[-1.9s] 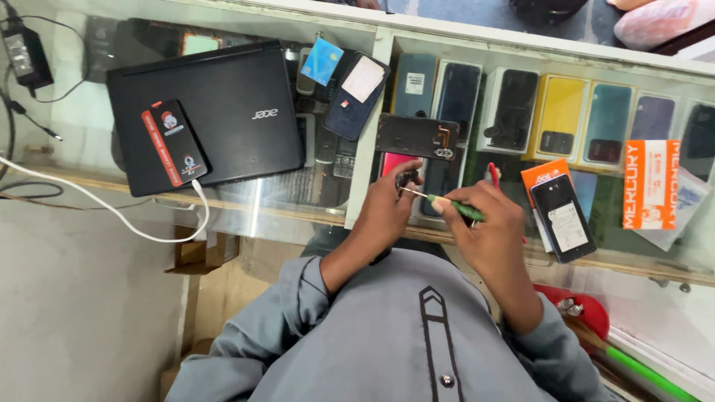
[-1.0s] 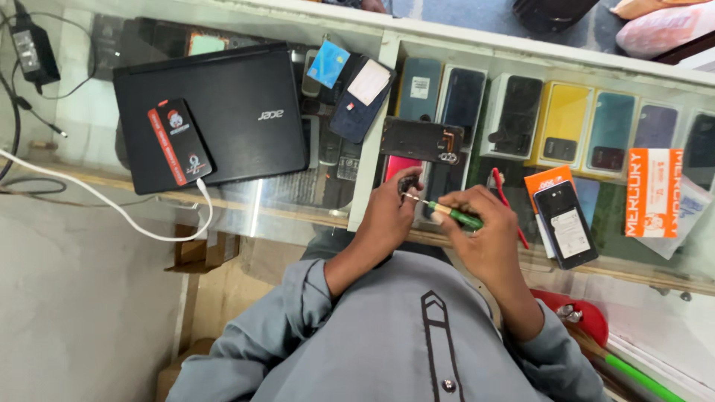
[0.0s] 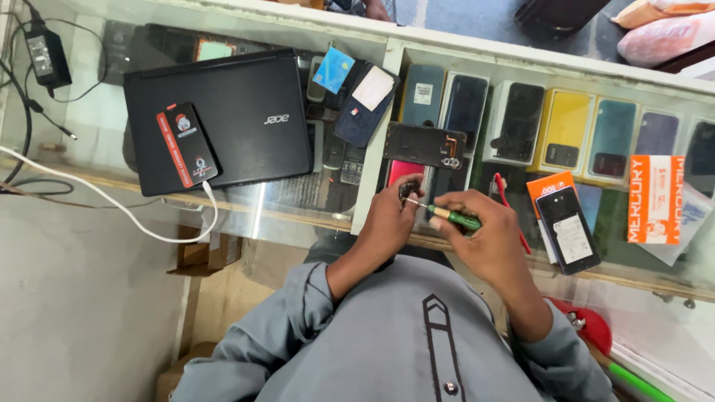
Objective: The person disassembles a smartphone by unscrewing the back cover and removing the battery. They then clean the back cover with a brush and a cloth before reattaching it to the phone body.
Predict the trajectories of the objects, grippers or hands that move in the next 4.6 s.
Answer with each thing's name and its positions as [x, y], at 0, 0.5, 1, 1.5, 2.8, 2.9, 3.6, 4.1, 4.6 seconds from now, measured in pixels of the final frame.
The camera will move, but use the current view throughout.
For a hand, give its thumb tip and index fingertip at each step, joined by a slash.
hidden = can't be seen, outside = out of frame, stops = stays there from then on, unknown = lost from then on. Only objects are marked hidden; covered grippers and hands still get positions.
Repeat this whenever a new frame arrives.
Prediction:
opened smartphone body with white battery: [408, 192] [395, 190] [358, 215] [391, 214] [406, 219] [406, 220] [404, 220] [407, 189] [407, 188]
green-handled screwdriver: [445, 213] [446, 194] [446, 171] [459, 185] [464, 195] [467, 197] [469, 202] [456, 211] [456, 209]
left hand: [416, 194]/[421, 177] [409, 190]/[414, 181] [352, 173]/[356, 167] [394, 162]/[403, 165] [418, 170]/[422, 166] [419, 172]/[423, 168] [420, 194]/[431, 158] [420, 182]/[427, 157] [417, 185]/[425, 152]
right hand: [434, 219]/[441, 201] [444, 196]/[447, 182] [434, 165]/[442, 157] [457, 186]/[460, 178] [459, 194]/[465, 184] [460, 196]/[467, 185] [467, 205]/[476, 194] [448, 214]/[461, 203] [446, 214]/[458, 202]

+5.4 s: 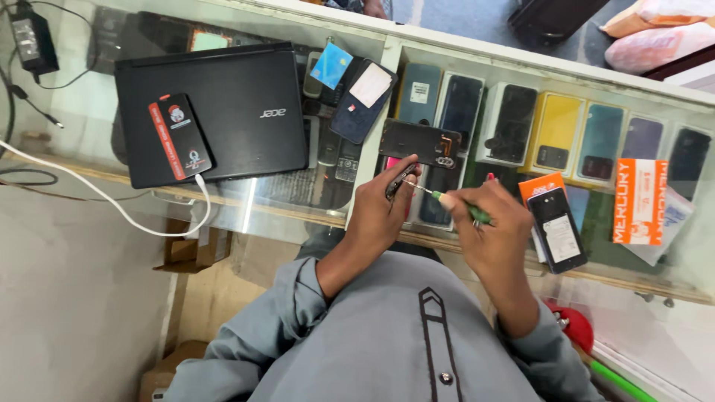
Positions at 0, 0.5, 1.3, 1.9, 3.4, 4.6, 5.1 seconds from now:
opened smartphone body with white battery: [400, 185] [401, 185] [392, 196] [390, 194] [366, 227] [360, 229] [378, 234]
green-handled screwdriver: [451, 201] [448, 203] [437, 208] [435, 207] hidden hidden [443, 180]
left hand: [414, 176]/[415, 155] [414, 181]/[414, 161] [403, 191]/[404, 171] [400, 190]/[400, 173] [312, 160]/[382, 168] [349, 183]/[376, 165] [337, 164]/[397, 168]
right hand: [446, 195]/[456, 193] [455, 194]/[459, 199] [431, 213]/[437, 205] [435, 201]/[435, 198] [416, 155]/[404, 148] [414, 155]/[402, 146] [412, 178]/[411, 179]

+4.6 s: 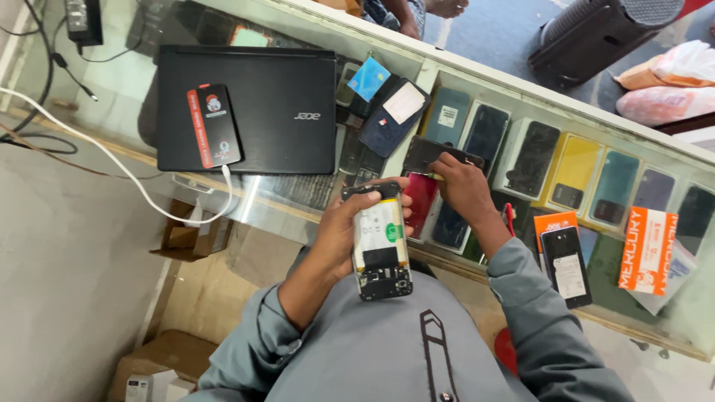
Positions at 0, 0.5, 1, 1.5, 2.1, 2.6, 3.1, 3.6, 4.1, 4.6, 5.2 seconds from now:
opened smartphone body with white battery: [380, 241] [397, 248] [406, 252] [415, 250] [416, 248] [415, 248] [404, 240] [399, 232] [396, 227] [405, 220] [403, 221]
green-handled screwdriver: hidden [467, 204] [477, 209] [489, 196] [487, 198] [487, 197] [485, 195] [462, 213] [462, 219] [470, 219] [471, 219]
left hand: [376, 195]/[403, 181] [366, 174]/[425, 187] [384, 184]/[433, 192] [403, 180]/[444, 190] [409, 178]/[451, 191] [406, 179]/[452, 190] [384, 175]/[435, 188] [378, 175]/[421, 179] [391, 189]/[425, 187] [405, 200]/[429, 194] [404, 201]/[427, 194]
right hand: [435, 175]/[425, 165] [436, 198]/[434, 199] [442, 200]/[442, 198] [452, 201]/[452, 198] [456, 199]/[459, 198] [456, 200]/[458, 197] [494, 197]/[485, 179] [461, 217]/[469, 206] [461, 224]/[473, 211] [465, 228]/[482, 217] [466, 221]/[477, 210]

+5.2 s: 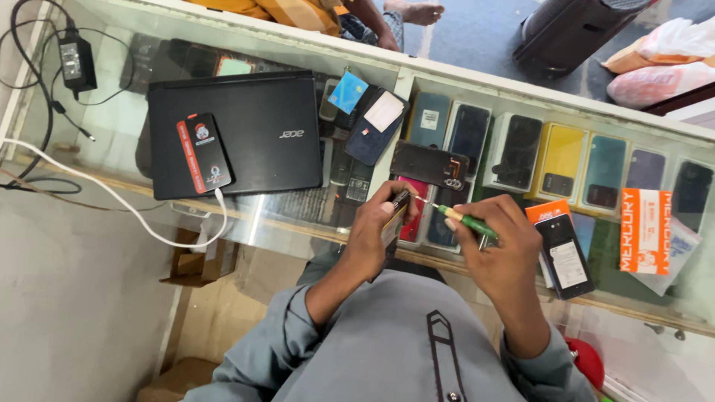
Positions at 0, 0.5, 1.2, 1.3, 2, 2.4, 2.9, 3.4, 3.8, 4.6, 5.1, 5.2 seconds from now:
opened smartphone body with white battery: [392, 224] [392, 238] [394, 239] [394, 238] [394, 238] [395, 237] [395, 233] [394, 230] [393, 227] [368, 217] [293, 230] [305, 233]
green-handled screwdriver: [456, 216] [455, 221] [455, 221] [455, 220] [455, 221] [455, 223] [450, 225] [446, 221] [443, 221] [518, 212] stops
left hand: [390, 204]/[413, 196] [390, 206]/[415, 200] [393, 209]/[418, 204] [392, 208]/[418, 203] [396, 207]/[419, 203] [396, 208]/[419, 206] [392, 209]/[414, 207] [393, 205]/[410, 207] [390, 207]/[408, 208] [331, 189]/[350, 170] [251, 202]/[274, 189] [262, 204]/[284, 190]
right hand: [451, 217]/[460, 206] [452, 215]/[459, 213] [454, 213]/[468, 218] [449, 222]/[463, 218] [447, 220]/[461, 221] [453, 215]/[463, 216] [455, 220]/[463, 228] [442, 220]/[453, 221] [439, 222]/[444, 216] [478, 210]/[486, 200] [422, 239]/[450, 200] [417, 239]/[447, 198]

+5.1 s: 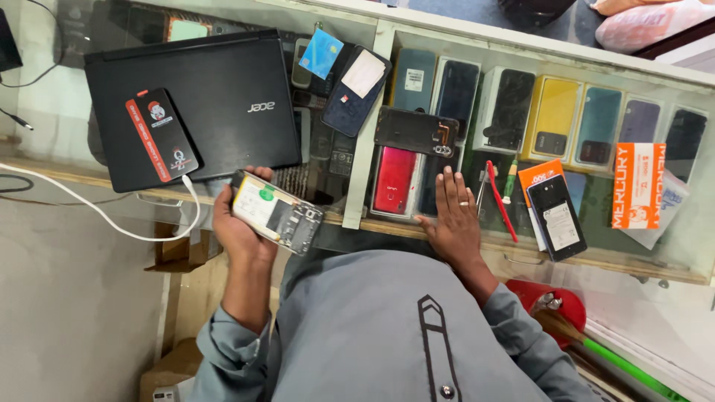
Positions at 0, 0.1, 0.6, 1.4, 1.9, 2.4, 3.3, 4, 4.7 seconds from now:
opened smartphone body with white battery: [276, 212] [288, 215] [288, 235] [280, 234] [284, 220] [300, 204] [423, 203] [434, 204] [431, 206]
black phone back cover: [416, 133] [416, 133] [416, 133] [416, 133] [416, 133] [416, 133] [416, 133] [421, 130] [434, 141]
left hand: [227, 186]/[251, 169] [239, 188]/[262, 171] [237, 207]/[264, 194] [225, 221]/[236, 207] [230, 207]/[244, 200] [246, 185]/[266, 181] [384, 174]/[382, 148] [398, 211]/[400, 162] [375, 132]/[382, 118]
right hand: [412, 211]/[439, 168] [407, 211]/[437, 166] [380, 225]/[405, 168] [350, 194]/[373, 139] [343, 203]/[348, 147] [336, 268]/[313, 268] [446, 155]/[455, 145] [421, 155]/[456, 83] [451, 174]/[509, 123]

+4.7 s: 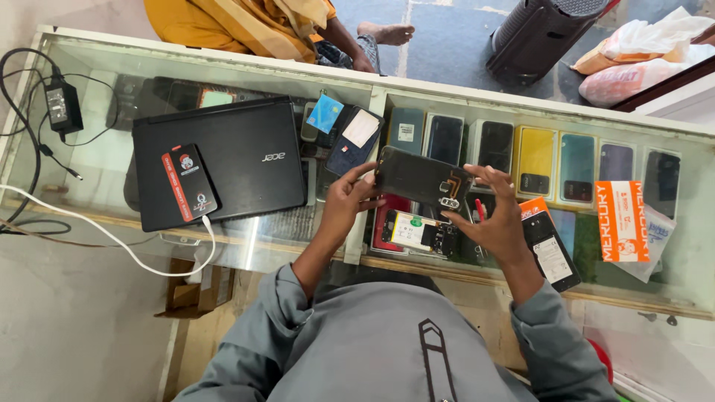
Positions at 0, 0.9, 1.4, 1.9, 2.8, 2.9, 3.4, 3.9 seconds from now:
black phone back cover: [422, 180] [410, 175] [406, 169] [406, 168] [407, 178] [407, 179] [362, 191] [341, 206]
left hand: [372, 175]/[379, 164] [375, 180]/[386, 176] [373, 177]/[383, 173] [366, 175]/[380, 170] [370, 183]/[383, 183] [371, 186]/[385, 184] [339, 183]/[341, 183] [326, 180]/[340, 181]
right hand: [442, 210]/[485, 162] [453, 272]/[443, 273] outside [511, 364]/[524, 349] [386, 204]/[392, 199] [385, 203]/[393, 199] [462, 165]/[468, 159] [472, 172]/[476, 169]

